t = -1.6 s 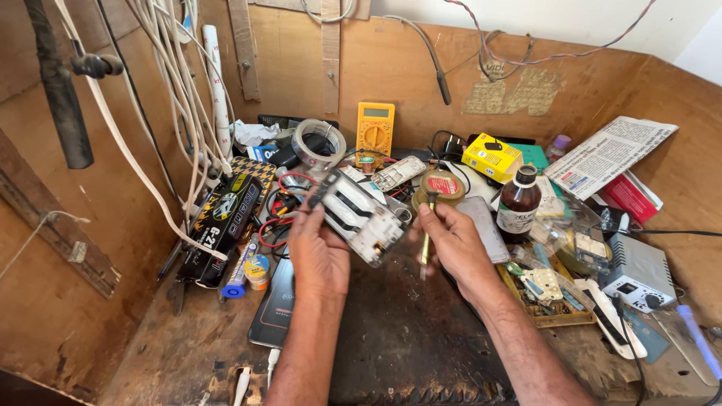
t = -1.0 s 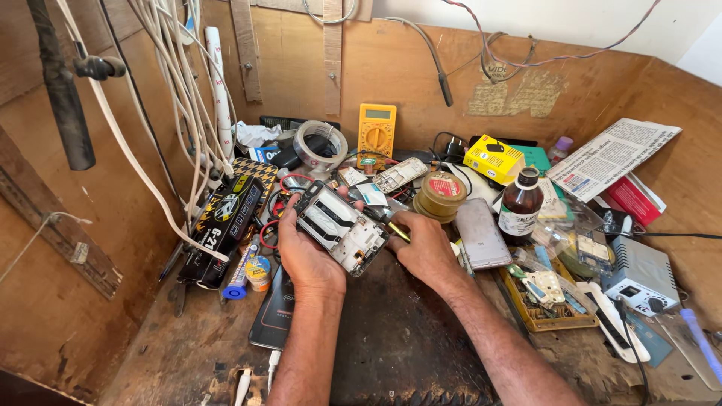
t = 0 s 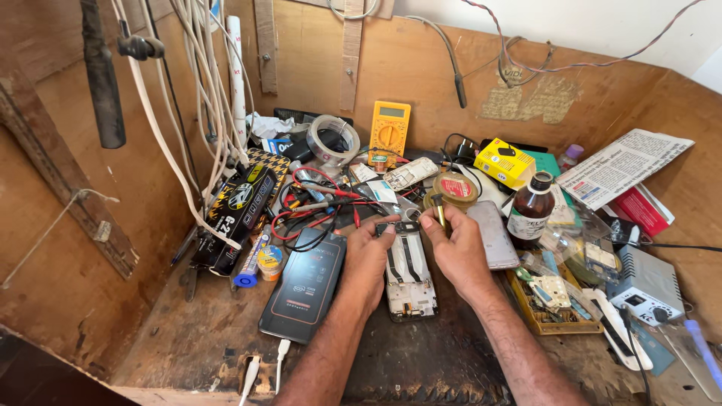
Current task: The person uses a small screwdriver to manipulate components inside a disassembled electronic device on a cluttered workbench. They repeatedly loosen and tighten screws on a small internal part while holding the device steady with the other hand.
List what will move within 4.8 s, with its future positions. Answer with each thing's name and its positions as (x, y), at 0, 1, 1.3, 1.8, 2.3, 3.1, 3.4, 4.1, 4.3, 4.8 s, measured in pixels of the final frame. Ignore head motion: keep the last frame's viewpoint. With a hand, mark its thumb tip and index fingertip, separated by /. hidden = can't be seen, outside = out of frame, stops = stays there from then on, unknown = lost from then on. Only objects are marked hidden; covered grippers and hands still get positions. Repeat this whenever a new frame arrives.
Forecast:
small gold screwdriver: (440, 215) (426, 211) (421, 215) (419, 219) (433, 211) (427, 224) (442, 241) (450, 239) (455, 240) (445, 243)
left hand: (394, 228)/(401, 218) (392, 228)/(402, 216) (393, 228)/(402, 217) (380, 228)/(397, 219) (379, 226)/(398, 221) (387, 230)/(400, 223) (381, 226)/(392, 219) stops
right hand: (424, 219)/(422, 221) (413, 215)/(418, 218) (407, 219)/(416, 222) (405, 226)/(409, 222) (416, 215)/(409, 218) (411, 229)/(418, 225) (429, 244)/(438, 240) (438, 252)/(439, 245) (441, 253)/(446, 246) (434, 257)/(444, 248)

